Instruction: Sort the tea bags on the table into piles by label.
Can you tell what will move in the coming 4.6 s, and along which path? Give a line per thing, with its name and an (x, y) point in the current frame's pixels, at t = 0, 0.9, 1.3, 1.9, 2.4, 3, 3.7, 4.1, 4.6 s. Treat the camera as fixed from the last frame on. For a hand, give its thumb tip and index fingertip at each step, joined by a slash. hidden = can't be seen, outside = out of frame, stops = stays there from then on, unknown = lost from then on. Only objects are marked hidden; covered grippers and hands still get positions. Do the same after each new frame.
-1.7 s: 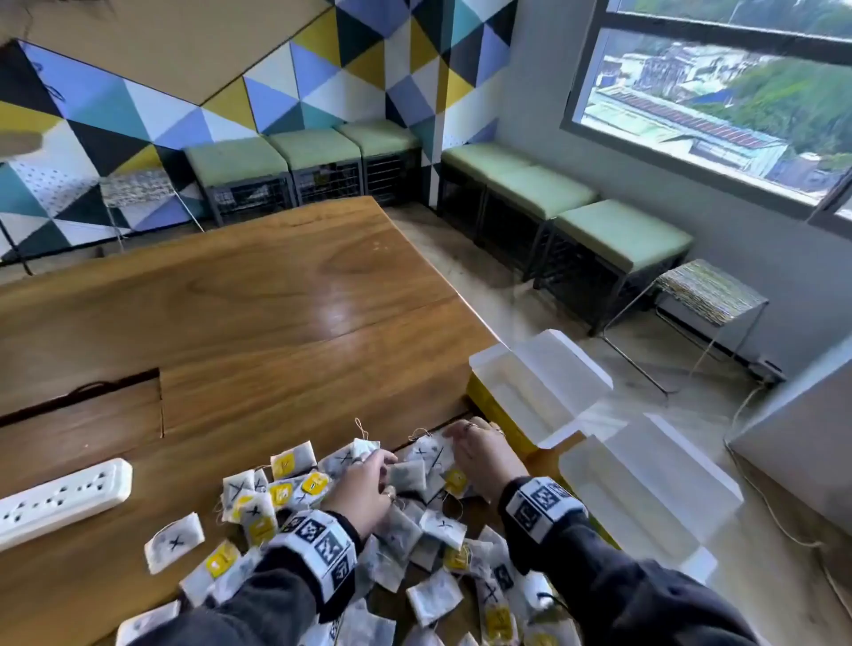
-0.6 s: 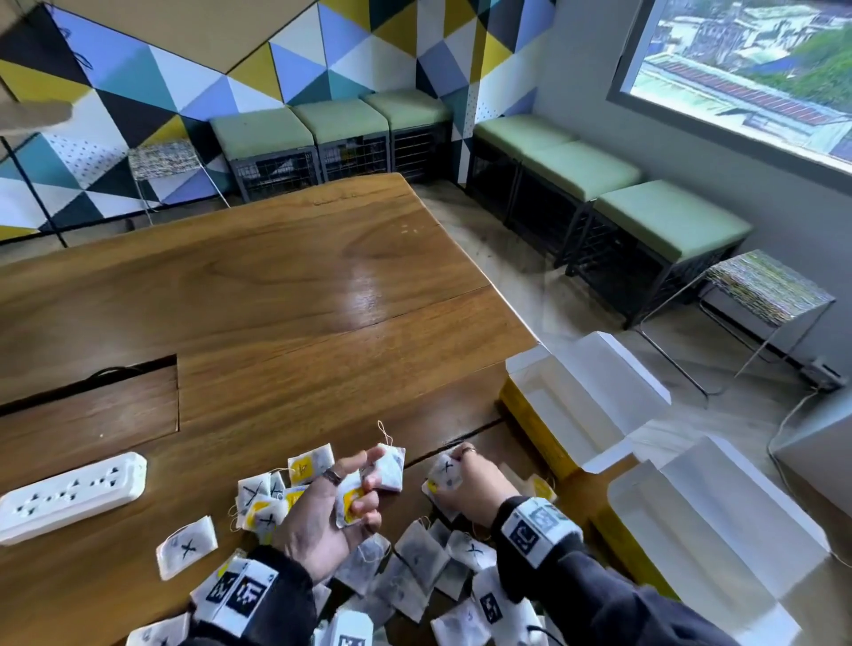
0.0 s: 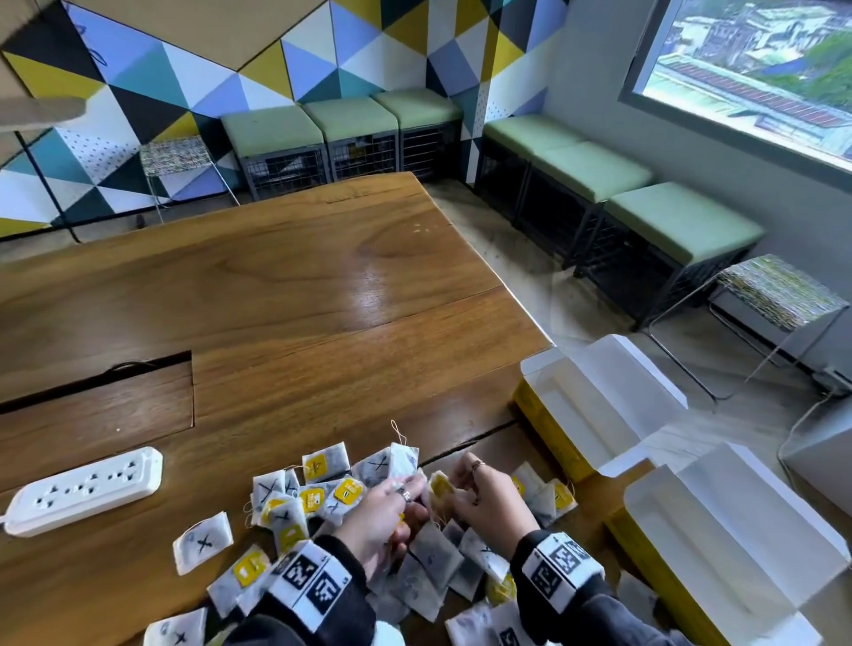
small stack of X-marked tea bags: (443, 490) (521, 494) (511, 514) (545, 548) (560, 556) (571, 569) (554, 550) (559, 536) (542, 524)
large bunch of unmarked tea bags: hidden hidden (441, 494) (497, 525) (523, 508) (501, 464) (456, 494) (463, 515) (466, 537)
left hand: (424, 478)/(425, 483) (440, 480)/(440, 468) (475, 511)/(464, 491) (542, 555)/(536, 534) (554, 535)/(559, 524) (505, 469)/(504, 470) (469, 495)/(471, 495) (467, 509)/(466, 508) (467, 496)/(507, 506)
right hand: (435, 484)/(454, 487) (532, 500)/(533, 502) (510, 519)/(509, 496) (529, 529)/(519, 512) (561, 518)/(532, 514) (555, 562)/(568, 547) (537, 513)/(532, 509) (563, 492)/(536, 489) (527, 521)/(526, 505)

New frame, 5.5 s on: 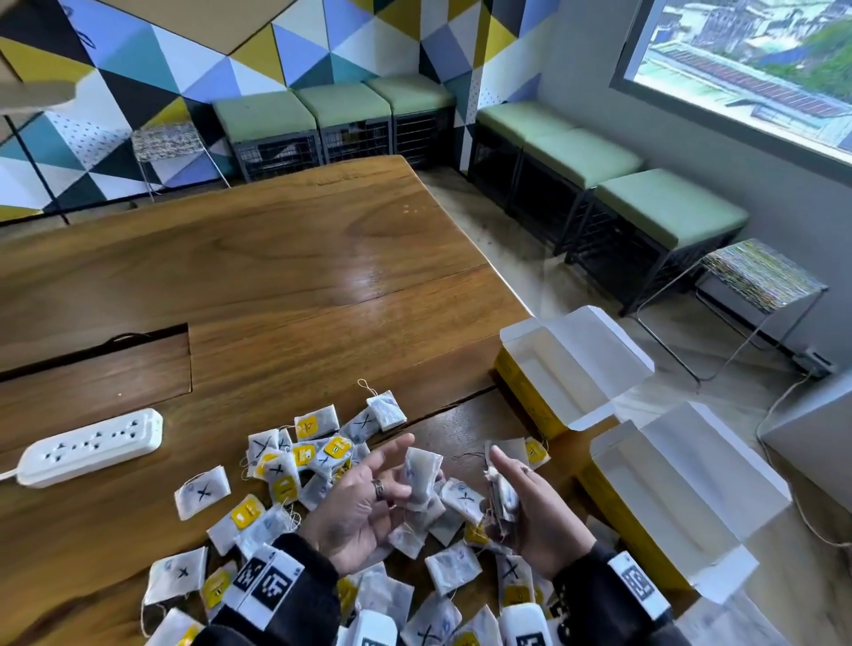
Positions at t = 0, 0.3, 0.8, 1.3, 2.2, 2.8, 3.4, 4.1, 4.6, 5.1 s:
small stack of X-marked tea bags: (503, 495) (461, 542) (423, 513) (436, 489) (439, 505) (406, 589) (397, 536) (386, 521) (379, 511) (336, 546)
large bunch of unmarked tea bags: (419, 477) (377, 521) (372, 546) (371, 509) (352, 525) (291, 569) (339, 561) (285, 614) (289, 569) (282, 575)
left hand: (411, 494)/(422, 445) (398, 506)/(386, 493) (390, 515)/(413, 496) (375, 506)/(388, 490) (374, 488)/(402, 488) (316, 556)/(344, 498) (371, 529)/(372, 521) (304, 595)/(319, 576) (304, 549)/(309, 534) (316, 580)/(356, 552)
right hand: (484, 452)/(484, 471) (446, 564)/(439, 541) (380, 526)/(390, 518) (424, 494)/(425, 487) (399, 513)/(411, 509) (393, 614)/(404, 573) (355, 545)/(373, 546) (353, 562)/(332, 511) (342, 522)/(360, 519) (298, 559)/(317, 556)

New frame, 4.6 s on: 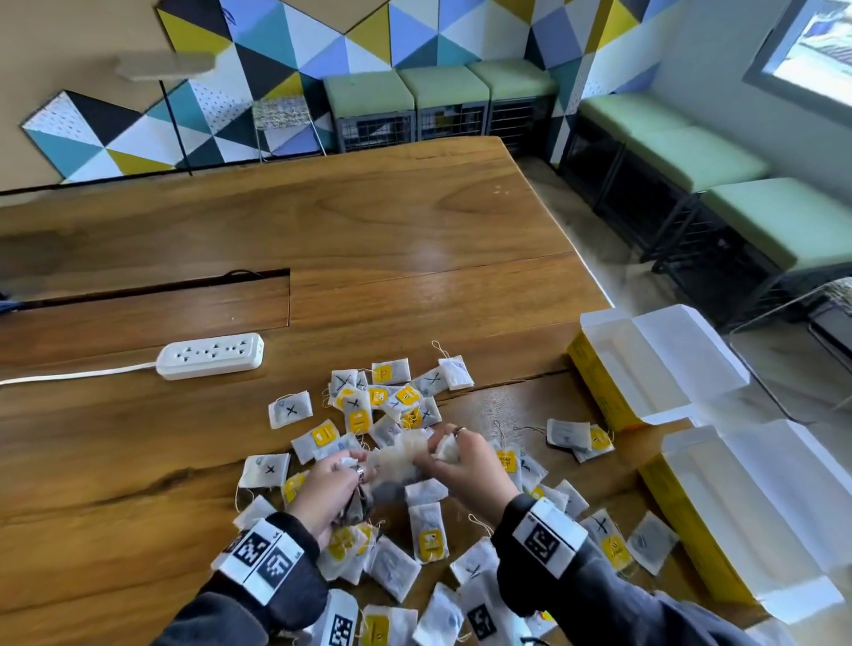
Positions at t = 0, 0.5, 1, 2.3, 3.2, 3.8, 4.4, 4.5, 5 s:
small stack of X-marked tea bags: (447, 449) (416, 471) hidden hidden (513, 343) stops
large bunch of unmarked tea bags: (357, 486) (357, 484) (300, 471) hidden (357, 332) (348, 328) stops
bunch of X-marked tea bags: hidden hidden hidden hidden hidden (457, 423) (485, 416) (490, 420) (492, 428)
small bunch of yellow-tagged tea bags: hidden hidden hidden hidden hidden hidden (416, 419) (420, 420) (403, 376)
white tea bag with looped string: (455, 372) (455, 372) (455, 372) (441, 392) hidden hidden hidden hidden hidden
left hand: (371, 474)/(375, 463) (385, 493)/(418, 485) (310, 472)/(341, 452) (378, 393)/(401, 386) (361, 323)/(363, 288) (422, 420)/(427, 391) (417, 404)/(424, 399) (424, 414)/(430, 396) (407, 363)/(422, 361)
right hand: (410, 454)/(427, 455) (370, 475)/(387, 477) (425, 458)/(416, 432) (430, 404)/(436, 389) (516, 354)/(533, 327) (454, 428)/(465, 404) (474, 419)/(482, 413) (480, 421)/(491, 412) (505, 422)/(494, 415)

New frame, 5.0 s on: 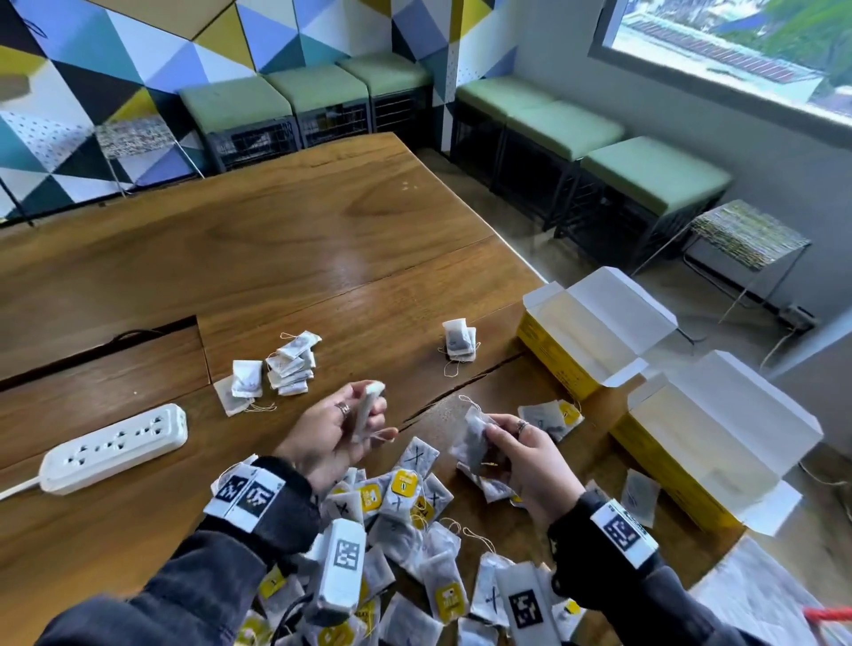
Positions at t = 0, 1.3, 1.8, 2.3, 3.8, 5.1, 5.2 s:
bunch of X-marked tea bags: (473, 437) (422, 453) (385, 421) (377, 465) (324, 498) (373, 461) (378, 465)
small bunch of yellow-tagged tea bags: (367, 410) (202, 454) (233, 447) (292, 510) (221, 493) (310, 463) (317, 461)
tea bag with black X: (240, 482) (240, 482) (260, 464) hidden hidden hidden hidden
left hand: (368, 395)/(384, 389) (225, 457)/(229, 441) (273, 455)/(254, 455) (326, 527)/(319, 509) (263, 481)/(278, 480) (350, 466)/(354, 451) (359, 462)/(369, 447)
right hand: (484, 427)/(471, 423) (418, 476)/(410, 450) (388, 427)/(397, 421) (379, 473)/(372, 437) (303, 466)/(305, 483) (358, 482)/(360, 415) (361, 480)/(365, 417)

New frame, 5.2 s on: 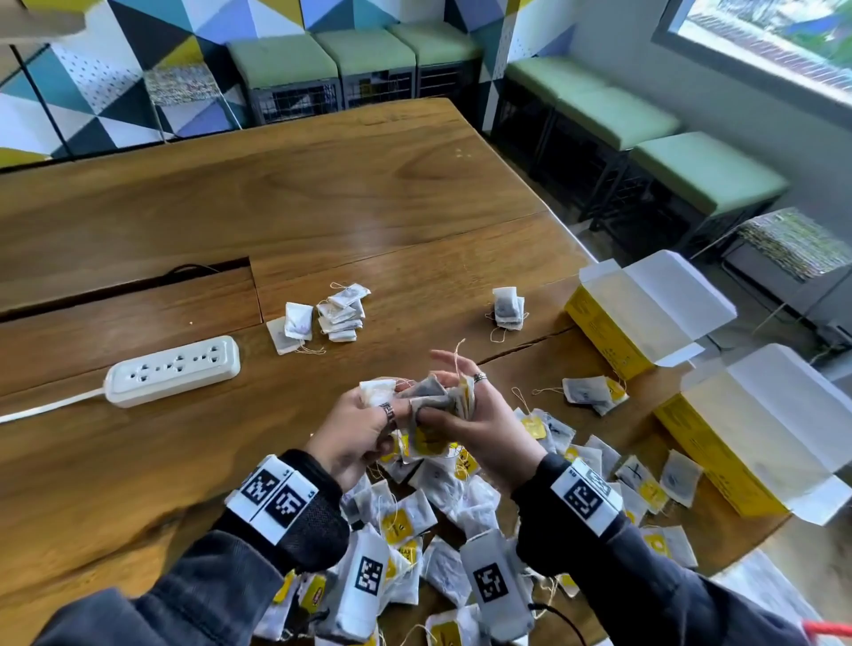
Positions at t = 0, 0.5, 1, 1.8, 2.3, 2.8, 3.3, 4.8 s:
bunch of X-marked tea bags: (439, 405) (518, 341) (524, 335) stops
small bunch of yellow-tagged tea bags: (378, 396) (336, 368) (323, 358) stops
handful of unmarked tea bags: hidden hidden hidden (297, 421) (321, 436) (348, 457) (319, 436) (322, 467)
handful of X-marked tea bags: hidden hidden hidden (476, 419) (504, 424) (478, 423) (449, 422) (398, 454)
left hand: (413, 405)/(424, 392) (342, 370)/(356, 341) (323, 399)/(346, 375) (299, 360)/(346, 381) (351, 410)/(374, 391) (365, 486)/(371, 457) (345, 420)/(321, 422) (372, 472)/(372, 457)
right hand: (418, 419)/(425, 361) (505, 338)/(510, 335) (480, 352)/(470, 353) (479, 409)/(476, 400) (506, 418)/(489, 401) (428, 479)/(435, 460) (446, 422)/(464, 420) (369, 472)/(389, 450)

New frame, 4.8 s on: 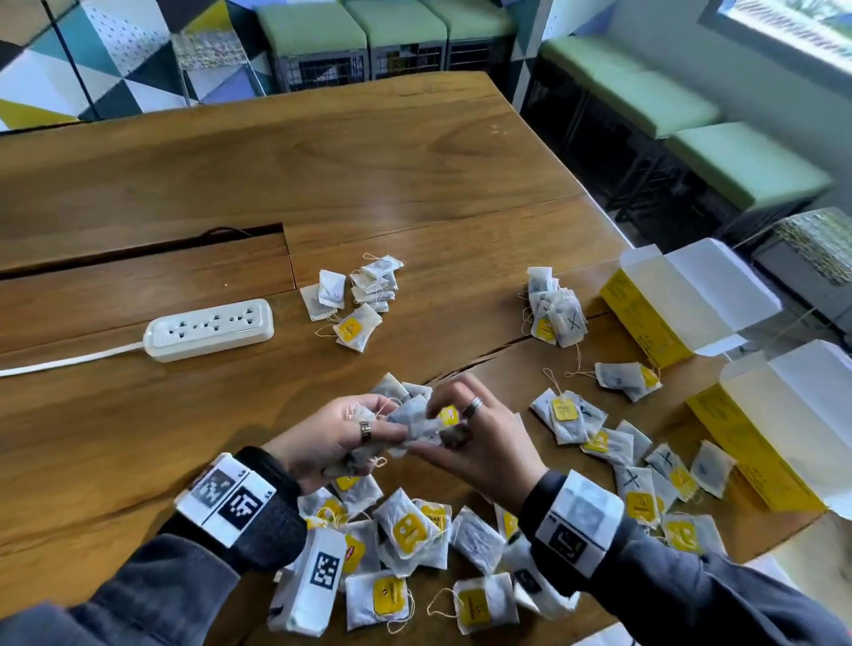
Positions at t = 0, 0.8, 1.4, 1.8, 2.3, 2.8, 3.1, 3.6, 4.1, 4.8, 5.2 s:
handful of unmarked tea bags: (362, 429) (365, 428) (343, 464) (334, 426) (326, 423) (370, 408) (333, 424) (321, 446) (313, 427) (355, 389) (349, 389)
handful of X-marked tea bags: (439, 421) (422, 389) (458, 415) (476, 408) (475, 399) (408, 398) (410, 414) (396, 436) (457, 417) (553, 396) (526, 403)
plain white tea bag: hidden hidden (383, 399) (383, 399) (383, 399) (383, 399) (383, 399) (383, 399) (383, 399) (378, 377) hidden
left hand: (414, 437)/(409, 423) (409, 402)/(419, 395) (356, 486)/(367, 462) (358, 448)/(359, 427) (358, 400)/(374, 379) (392, 407)/(397, 367) (365, 425)/(373, 368) (354, 457)/(370, 387) (340, 416)/(356, 385) (374, 379)/(376, 365) (369, 337)/(369, 366)
right hand: (409, 436)/(430, 417) (404, 400)/(398, 366) (444, 390)/(445, 401) (485, 393)/(466, 393) (474, 368)/(462, 365) (400, 381)/(382, 379) (388, 405)/(389, 392) (381, 421)/(363, 422) (446, 406)/(443, 391) (529, 348)/(541, 372) (492, 422)/(491, 410)

